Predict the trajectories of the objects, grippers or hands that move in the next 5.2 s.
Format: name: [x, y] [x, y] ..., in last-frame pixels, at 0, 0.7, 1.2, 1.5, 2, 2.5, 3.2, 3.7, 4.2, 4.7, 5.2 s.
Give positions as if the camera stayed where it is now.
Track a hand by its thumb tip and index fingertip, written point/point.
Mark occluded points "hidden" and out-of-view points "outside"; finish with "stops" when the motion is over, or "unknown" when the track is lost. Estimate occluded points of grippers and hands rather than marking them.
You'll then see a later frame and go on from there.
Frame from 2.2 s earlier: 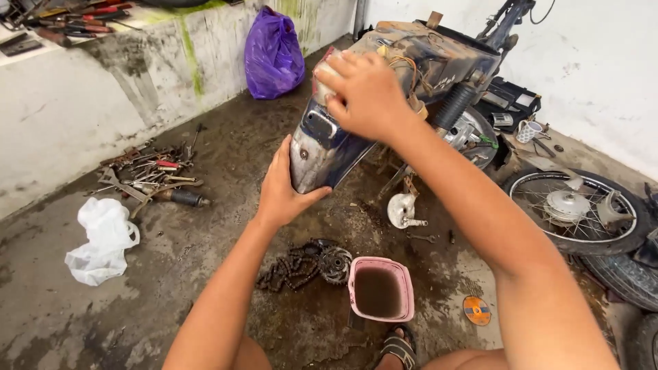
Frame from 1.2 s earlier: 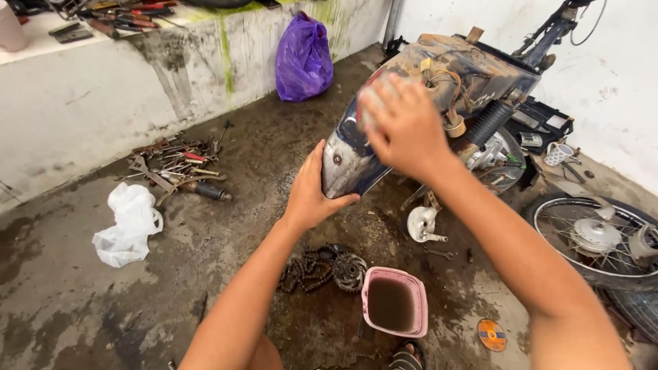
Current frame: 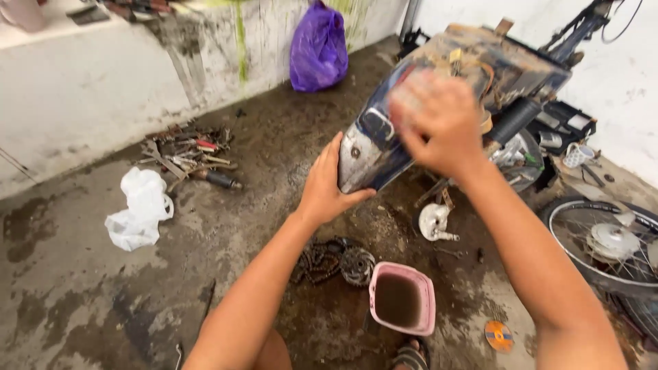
red and white sandpaper sheet: [411, 92] [388, 98] [401, 75] [400, 88] [402, 116] [394, 123] [393, 102] [413, 121] [407, 116] [399, 77] [386, 77]
right hand: [395, 116]/[389, 95] [373, 121]/[365, 102] [387, 105]/[379, 90] [383, 120]/[373, 102] [392, 150]/[380, 142] [371, 162]/[368, 135] [370, 136]/[374, 122] [393, 158]/[386, 137] [384, 155]/[380, 135] [375, 115]/[373, 100] [362, 119]/[370, 115]

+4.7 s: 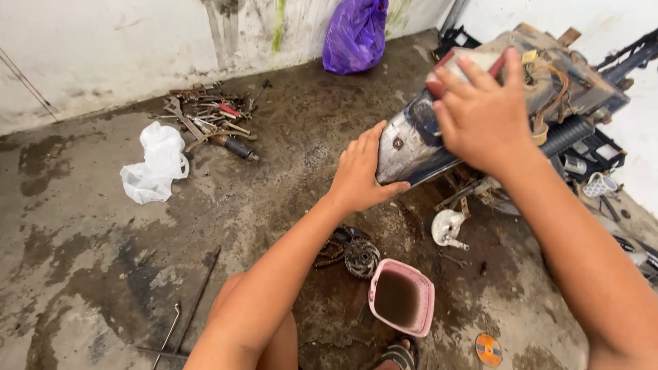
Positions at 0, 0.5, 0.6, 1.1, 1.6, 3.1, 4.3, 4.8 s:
red and white sandpaper sheet: [466, 70] [451, 67] [435, 86] [442, 76] [453, 68] [464, 85] [435, 121] [442, 123]
right hand: [430, 107]/[429, 91] [417, 109]/[422, 107] [407, 124]/[405, 120] [408, 116]/[416, 119] [417, 111]/[436, 123] [427, 128]/[426, 120] [415, 150]/[423, 145] [422, 155]/[429, 143]

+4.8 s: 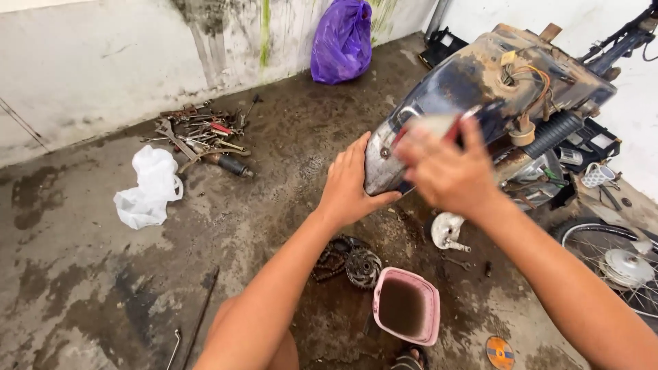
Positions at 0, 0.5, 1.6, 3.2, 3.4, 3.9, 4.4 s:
red and white sandpaper sheet: [428, 132] [417, 124] [423, 82] [447, 92] [425, 120] [416, 103] [448, 118]
right hand: [411, 165]/[417, 151] [404, 156]/[410, 149] [402, 123]/[399, 106] [419, 125]/[418, 117] [414, 156]/[406, 144] [392, 143]/[396, 131] [407, 150]/[409, 130]

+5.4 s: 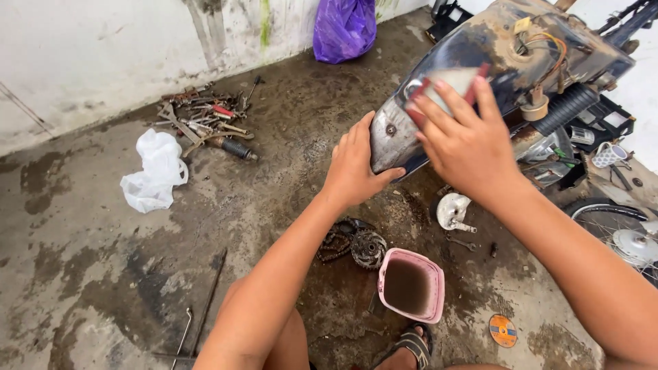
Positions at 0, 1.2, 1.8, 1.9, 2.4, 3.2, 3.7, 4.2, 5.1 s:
red and white sandpaper sheet: [448, 90] [449, 90] [448, 94] [429, 72] [420, 69] [442, 68] [442, 76] [462, 90] [509, 91]
right hand: [411, 131]/[410, 107] [416, 132]/[414, 109] [417, 130]/[422, 122] [403, 113]/[403, 96] [395, 108]/[400, 96] [411, 113]/[409, 92] [414, 115]/[414, 95] [432, 126]/[436, 119] [486, 119]/[496, 87]

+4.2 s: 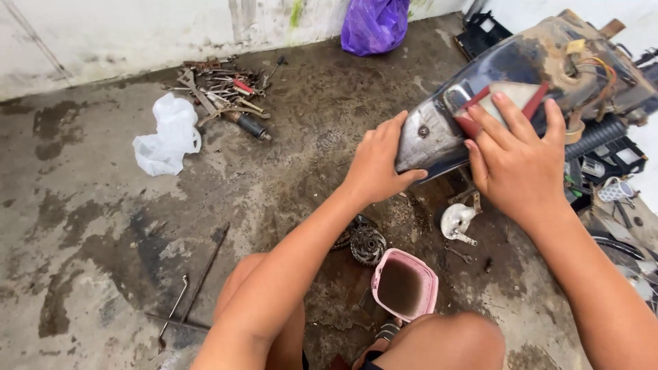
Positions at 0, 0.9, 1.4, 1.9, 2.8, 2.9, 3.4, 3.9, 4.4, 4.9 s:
red and white sandpaper sheet: [503, 106] [550, 115] [522, 114] [484, 123] [440, 135] [520, 106] [504, 107] [583, 102] [529, 108] [501, 114]
right hand: [465, 137]/[470, 131] [522, 139]/[537, 109] [470, 145]/[476, 124] [448, 153]/[447, 133] [403, 191]/[426, 127] [447, 169]/[471, 109] [438, 170]/[489, 97] [494, 140]/[542, 84] [455, 157]/[491, 105] [450, 169]/[485, 103]

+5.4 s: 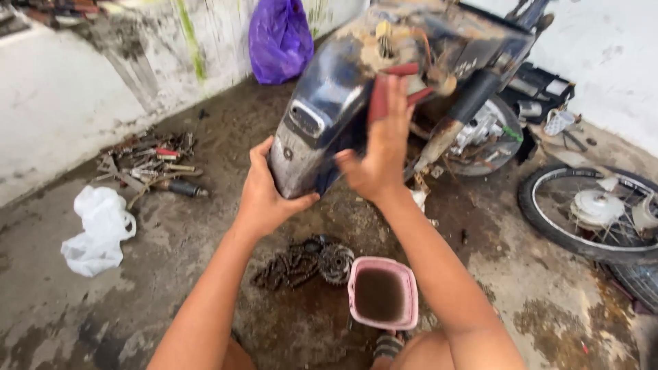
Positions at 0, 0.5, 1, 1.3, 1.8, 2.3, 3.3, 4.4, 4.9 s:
red and white sandpaper sheet: [397, 90] [408, 76] [390, 98] [397, 79] [396, 80] [409, 66] [387, 104] [355, 114] [361, 76]
right hand: [342, 160]/[372, 90] [346, 139]/[377, 65] [314, 129]/[387, 71] [316, 105]/[391, 60] [315, 91]/[392, 55] [332, 91]/[394, 48] [325, 127]/[394, 81] [287, 151]/[341, 93] [290, 138]/[317, 104]

